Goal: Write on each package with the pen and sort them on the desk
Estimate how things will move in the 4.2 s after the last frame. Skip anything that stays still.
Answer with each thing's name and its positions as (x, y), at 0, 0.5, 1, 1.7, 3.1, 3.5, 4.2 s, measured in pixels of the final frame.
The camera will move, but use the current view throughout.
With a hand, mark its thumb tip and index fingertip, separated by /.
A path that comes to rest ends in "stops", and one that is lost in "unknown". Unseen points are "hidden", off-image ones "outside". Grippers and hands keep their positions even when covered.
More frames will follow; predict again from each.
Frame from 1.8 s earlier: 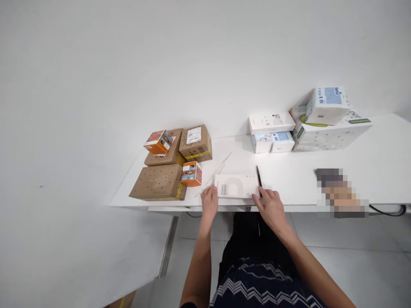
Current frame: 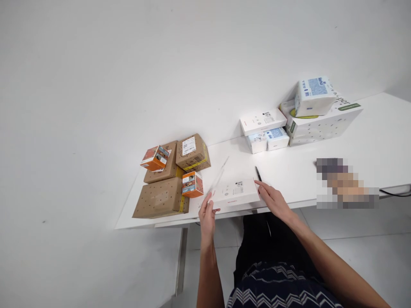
white power bank box: (235, 194) (236, 192) (234, 189) (242, 189) (249, 185) stops
black pen: (259, 178) (260, 179) (276, 187) (265, 176) (283, 163) (274, 181) (271, 182)
left hand: (212, 202)/(211, 193) (219, 205)/(214, 194) (221, 204)/(216, 194) (236, 203)/(231, 189) stops
right hand: (260, 187)/(254, 181) (261, 184)/(258, 178) (278, 188)/(270, 181) (249, 179)/(247, 180) (278, 171)/(282, 175) (279, 179)/(283, 179) (322, 180)/(330, 171)

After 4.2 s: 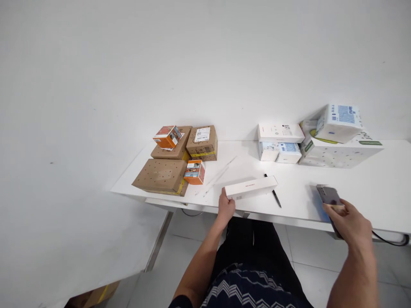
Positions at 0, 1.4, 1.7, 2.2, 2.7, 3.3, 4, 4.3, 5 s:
white power bank box: (250, 187) (247, 188) (248, 188) (251, 188) (243, 185) (191, 172) (192, 167) stops
white power bank box: (281, 132) (281, 132) (281, 132) (281, 132) (281, 132) (281, 132) (281, 132) (273, 136) (242, 190)
gray smartphone: (334, 210) (261, 211) (260, 211) (280, 210) (308, 207) (334, 204) stops
left hand: (232, 200)/(232, 189) (234, 198)/(233, 191) (234, 198)/(234, 192) (234, 200)/(231, 189) (229, 199)/(226, 191) (189, 184)/(189, 184) (227, 193)/(226, 203) (226, 193)/(227, 202) (226, 193)/(223, 188)
right hand: (323, 203)/(332, 198) (268, 200)/(248, 199) (267, 199)/(246, 200) (293, 199)/(271, 193) unknown

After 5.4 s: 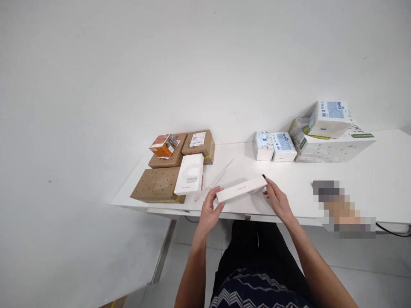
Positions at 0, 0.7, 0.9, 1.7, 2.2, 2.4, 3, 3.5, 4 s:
white power bank box: (241, 189) (243, 200) (243, 199) (238, 195) (242, 193) stops
black pen: (265, 178) (265, 178) (265, 178) (265, 178) (265, 178) (265, 186) (280, 180) (264, 189) (260, 191)
left hand: (223, 202)/(220, 188) (221, 202)/(217, 195) (220, 201)/(215, 192) (217, 211)/(217, 199) (216, 207)/(219, 203) (218, 205)/(218, 202) (223, 206)/(223, 202) (245, 209)/(247, 203) (249, 211)/(249, 202)
right hand: (268, 185)/(264, 179) (265, 199)/(267, 192) (267, 199)/(268, 191) (262, 203)/(266, 191) (266, 203)/(268, 198) (273, 197)/(272, 193) (281, 188)/(284, 190) (259, 187)/(256, 186) (251, 190)/(251, 191)

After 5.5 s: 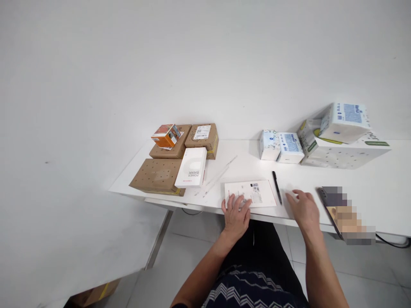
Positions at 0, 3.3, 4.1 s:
white power bank box: (249, 194) (226, 180) (210, 173)
left hand: (248, 209)/(251, 201) (228, 195)/(231, 185) (221, 178)/(223, 174)

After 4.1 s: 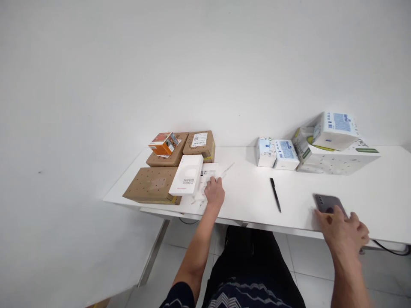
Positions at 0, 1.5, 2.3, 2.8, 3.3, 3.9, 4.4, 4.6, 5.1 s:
blue and white tissue pack: (266, 151) (247, 195) (251, 199) (253, 202) (251, 198) (250, 199) (250, 198) (250, 198) (251, 203)
left hand: (219, 185)/(221, 181) (225, 197)/(226, 189) (222, 205)/(228, 196) (223, 207)/(229, 199) (227, 205)/(229, 194) (228, 204)/(228, 193) (230, 204)/(230, 194) (231, 205)/(231, 194) (230, 211)/(229, 197)
right hand: (314, 207)/(329, 206) (267, 203)/(268, 194) (264, 217)/(270, 199) (267, 216)/(272, 199) (264, 212)/(265, 201) (268, 211)/(268, 201) (266, 211)/(265, 202) (266, 212)/(266, 201) (272, 206)/(271, 198)

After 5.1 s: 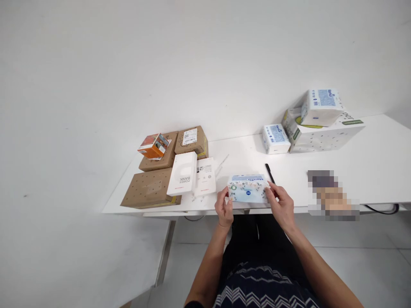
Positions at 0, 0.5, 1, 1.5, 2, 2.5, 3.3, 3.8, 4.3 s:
black pen: (272, 177) (272, 177) (271, 179) (306, 170) (268, 175) (260, 174) (291, 170) (269, 178) (269, 178)
blue and white tissue pack: (248, 190) (249, 179) stops
left hand: (229, 201)/(227, 188) (234, 194)/(229, 182) (239, 196)/(235, 184) (241, 195)/(238, 186) (244, 191)/(240, 182) stops
right hand: (268, 189)/(266, 182) (270, 179)/(268, 175) (272, 185)/(275, 188) (290, 172)/(292, 172) (255, 171)/(253, 170) (248, 174)/(248, 177) (282, 166)/(278, 169) (284, 178)/(292, 175) (311, 183)/(328, 182)

